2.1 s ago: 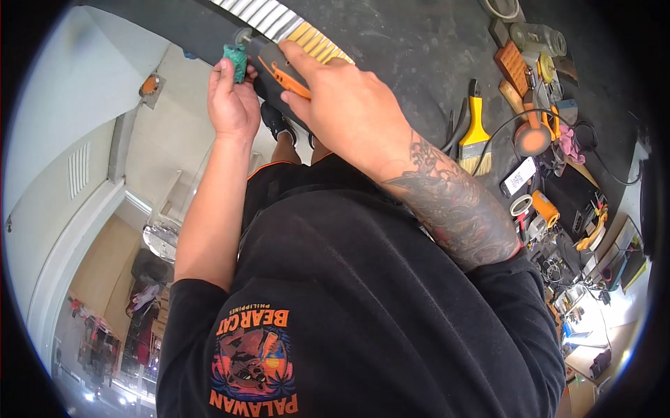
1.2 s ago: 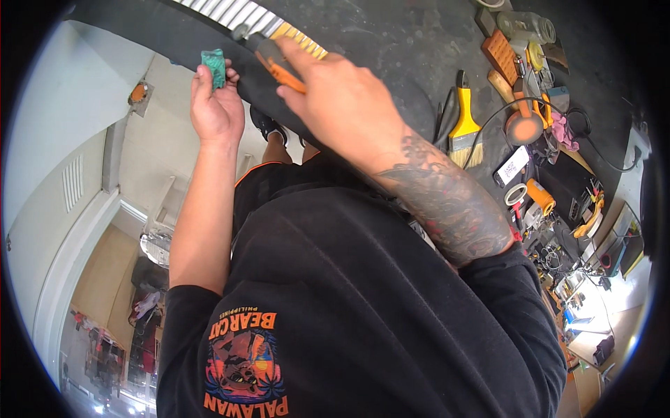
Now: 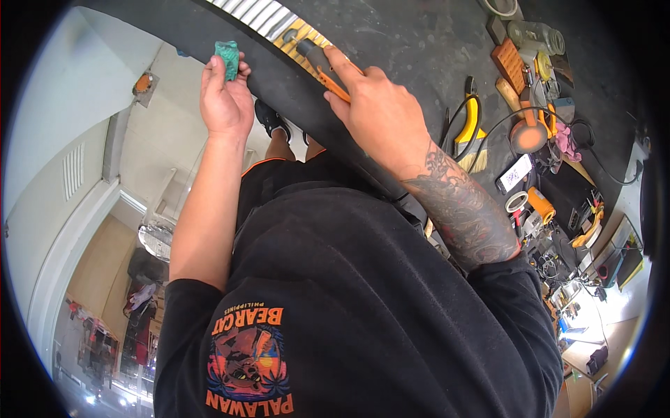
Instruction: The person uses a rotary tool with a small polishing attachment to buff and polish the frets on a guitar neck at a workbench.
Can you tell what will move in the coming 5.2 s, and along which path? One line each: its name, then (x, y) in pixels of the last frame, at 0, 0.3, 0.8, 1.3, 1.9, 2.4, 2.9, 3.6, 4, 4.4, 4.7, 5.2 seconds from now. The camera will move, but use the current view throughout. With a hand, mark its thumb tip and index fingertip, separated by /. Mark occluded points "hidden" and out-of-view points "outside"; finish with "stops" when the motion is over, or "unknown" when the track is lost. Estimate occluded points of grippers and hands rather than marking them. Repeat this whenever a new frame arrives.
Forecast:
orange and gray rotary tool: (337, 83) (346, 73) (361, 62) (299, 93) (296, 103) (347, 88) (335, 93) (343, 85) (351, 77) (357, 70) (364, 68) (310, 99)
green polishing compound block: (227, 59) (227, 59) (228, 59) (235, 64) (232, 71) (234, 78) (248, 77) stops
right hand: (336, 99)/(335, 52) (344, 90)/(345, 43) (357, 78)/(362, 33) (297, 113)/(303, 65) (295, 123)/(297, 72) (344, 104)/(345, 58) (337, 110)/(332, 65) (344, 101)/(343, 57) (351, 94)/(351, 49) (356, 86)/(358, 41) (358, 87)/(363, 41) (311, 121)/(313, 71)

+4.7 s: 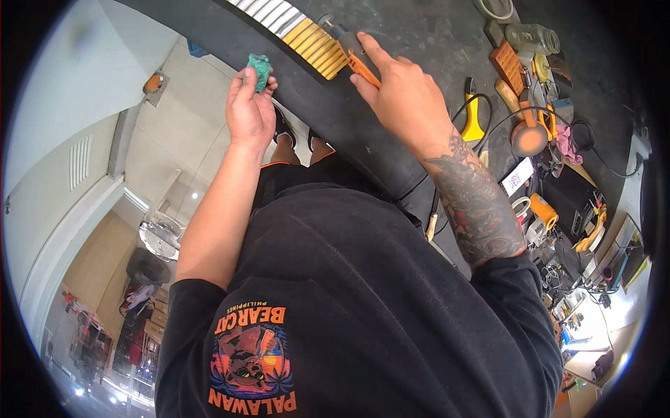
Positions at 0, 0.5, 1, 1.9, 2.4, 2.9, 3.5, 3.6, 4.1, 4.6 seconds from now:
orange and gray rotary tool: (365, 65) (314, 91) (311, 99) (344, 94) (346, 91) (355, 82) (365, 73) (371, 70) (318, 96) (318, 97)
right hand: (360, 82)/(365, 39) (314, 111)/(317, 65) (310, 116)/(312, 70) (346, 111)/(344, 66) (347, 108)/(347, 64) (356, 99)/(357, 55) (364, 88)/(366, 47) (368, 86)/(372, 44) (316, 113)/(320, 66) (317, 115)/(321, 69)

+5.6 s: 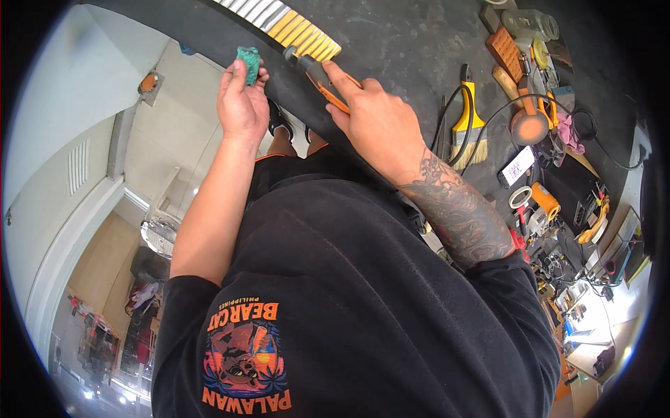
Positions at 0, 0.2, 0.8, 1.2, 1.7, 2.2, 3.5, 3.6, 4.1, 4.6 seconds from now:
orange and gray rotary tool: (335, 95) (336, 93) (344, 85) (348, 80) (359, 70) (321, 87) (343, 98) (341, 98) (343, 95) (349, 88)
right hand: (338, 111)/(335, 65) (339, 110)/(336, 64) (343, 102)/(342, 56) (347, 95)/(346, 51) (357, 85)/(360, 42) (320, 103)/(323, 56) (344, 114)/(341, 69) (343, 115)/(340, 70) (345, 112)/(342, 67) (351, 105)/(349, 60)

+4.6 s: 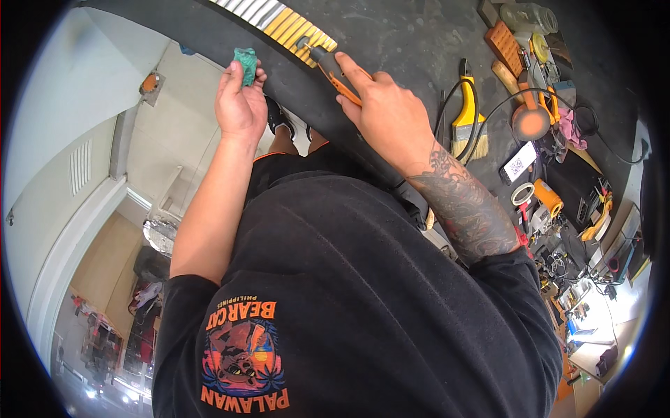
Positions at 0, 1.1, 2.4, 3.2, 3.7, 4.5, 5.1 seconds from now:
orange and gray rotary tool: (347, 84) (368, 68) (353, 86) (346, 96) (353, 88) (368, 75) (346, 91)
right hand: (349, 101)/(346, 56) (365, 82)/(367, 40) (347, 104)/(350, 58) (346, 114)/(343, 69) (353, 106)/(352, 61) (365, 91)/(366, 48) (338, 107)/(346, 58)

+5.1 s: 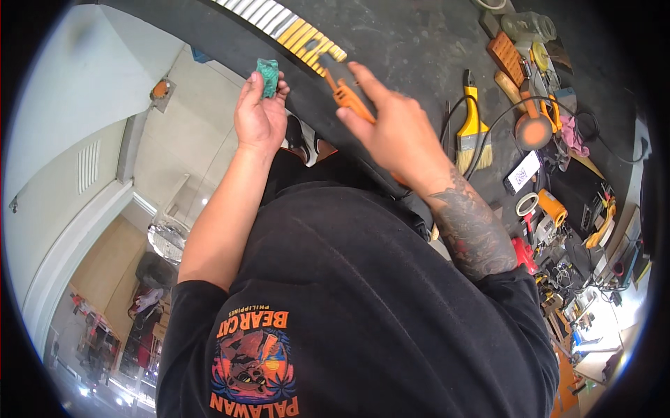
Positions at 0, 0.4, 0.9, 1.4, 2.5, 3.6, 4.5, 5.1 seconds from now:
orange and gray rotary tool: (355, 99) (316, 116) (308, 133) (358, 110) (366, 104) (366, 95) (328, 107) (371, 108)
green polishing compound block: (268, 77) (265, 77) (250, 90) (260, 89) hidden (272, 76) stops
left hand: (251, 73)/(264, 70) (246, 71)/(261, 68) (232, 83)/(249, 78) (244, 83)/(257, 80) unknown
right hand: (348, 114)/(355, 68) (307, 139)/(321, 87) (298, 152)/(314, 102) (356, 122)/(358, 80) (364, 117)/(364, 75) (362, 107)/(370, 64) (325, 125)/(330, 78) (368, 122)/(369, 79)

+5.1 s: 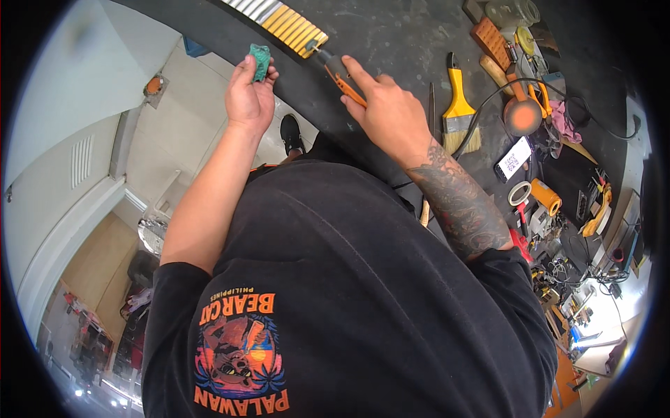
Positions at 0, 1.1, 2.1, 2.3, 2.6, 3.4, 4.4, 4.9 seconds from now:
orange and gray rotary tool: (352, 87) (348, 88) (368, 68) (366, 71) (337, 89) (449, 131) (455, 270) (403, 154)
green polishing compound block: (260, 63) hidden (258, 64) (257, 64) (255, 64) (290, 76) (452, 35) (480, 54)
right hand: (350, 100)/(350, 59) (348, 102)/(347, 61) (365, 81)/(368, 44) (362, 86)/(366, 47) (337, 103)/(336, 61) (438, 110)/(460, 85) (463, 259)/(480, 241) (376, 161)/(444, 97)

